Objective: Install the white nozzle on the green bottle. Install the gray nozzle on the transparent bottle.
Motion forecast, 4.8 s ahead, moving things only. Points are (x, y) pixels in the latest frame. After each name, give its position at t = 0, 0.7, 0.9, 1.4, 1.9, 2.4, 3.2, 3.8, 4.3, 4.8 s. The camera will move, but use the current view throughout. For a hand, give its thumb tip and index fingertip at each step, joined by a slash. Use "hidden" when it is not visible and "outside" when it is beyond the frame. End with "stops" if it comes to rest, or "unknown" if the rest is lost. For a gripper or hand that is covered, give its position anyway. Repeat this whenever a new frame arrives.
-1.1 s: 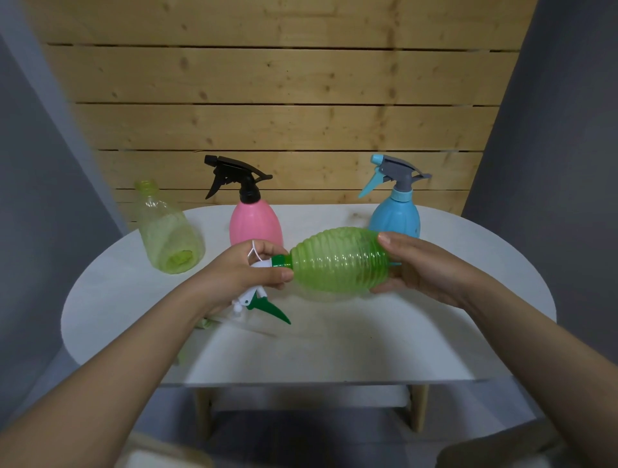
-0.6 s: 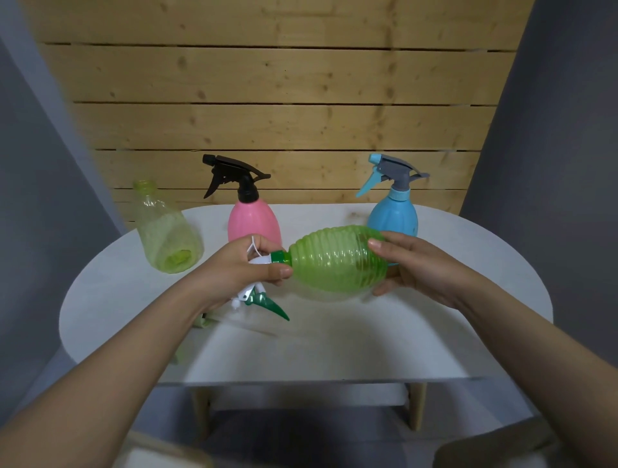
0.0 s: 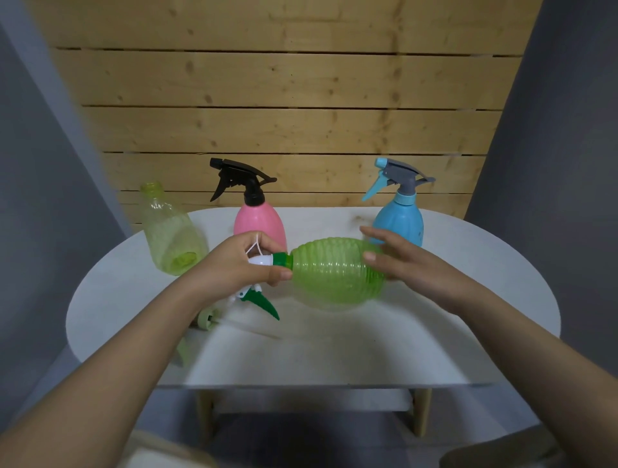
green ribbed spray bottle with white nozzle: (334, 270) (337, 241) (324, 241) (324, 238) (321, 235) stops
transparent yellowish bottle: (172, 234) (172, 234) (172, 234) (172, 234) (172, 234) (172, 234) (174, 232) (252, 246) (369, 261) (382, 262)
gray spray nozzle with pale green trigger: (196, 324) (196, 324) (196, 324) (196, 324) (196, 324) (171, 330) (65, 302) (128, 290) (179, 262) (180, 251)
left hand: (296, 277)/(286, 257) (282, 242)/(279, 236) (281, 246)/(281, 246) (277, 250)/(280, 254) (234, 268)/(230, 261) (222, 309)/(209, 289) (132, 293)/(119, 270) (185, 279)/(176, 256) (216, 251)/(199, 232) (210, 238)/(196, 222)
right hand: (365, 255)/(353, 233) (325, 254)/(353, 226) (311, 253)/(343, 228) (307, 251)/(348, 222) (283, 254)/(303, 240) (213, 259)/(230, 255) (146, 236)/(186, 210) (225, 248)/(258, 206) (346, 270)/(344, 219) (369, 281)/(365, 227)

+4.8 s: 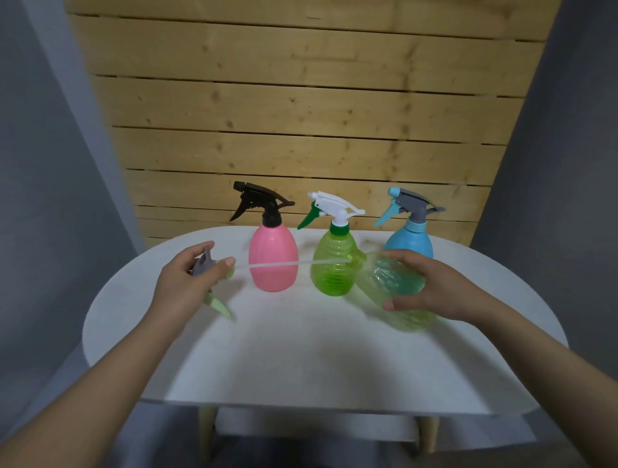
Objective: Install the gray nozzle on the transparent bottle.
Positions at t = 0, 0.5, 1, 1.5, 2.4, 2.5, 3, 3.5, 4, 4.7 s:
transparent yellowish bottle: (394, 287) (387, 290) (379, 301) (351, 317) (328, 313) (315, 300) (308, 292) stops
gray spray nozzle with pale green trigger: (205, 268) (204, 270) (215, 268) (265, 286) (243, 299) (230, 300) (219, 298) (218, 295) (218, 289) (208, 282)
left hand: (229, 257)/(215, 240) (232, 261)/(213, 240) (248, 266)/(227, 232) (294, 298)/(291, 264) (274, 305)/(269, 292) (263, 298)/(258, 288) (254, 301)/(251, 289) (252, 294)/(251, 282) (249, 294)/(248, 282) (237, 282)/(247, 264)
right hand: (381, 305)/(378, 252) (374, 310)/(368, 258) (366, 317)/(356, 262) (337, 325)/(327, 280) (329, 307)/(320, 273) (341, 301)/(329, 262) (345, 283)/(333, 259) (348, 286)/(335, 254) (344, 273)/(332, 272) (337, 276)/(328, 281)

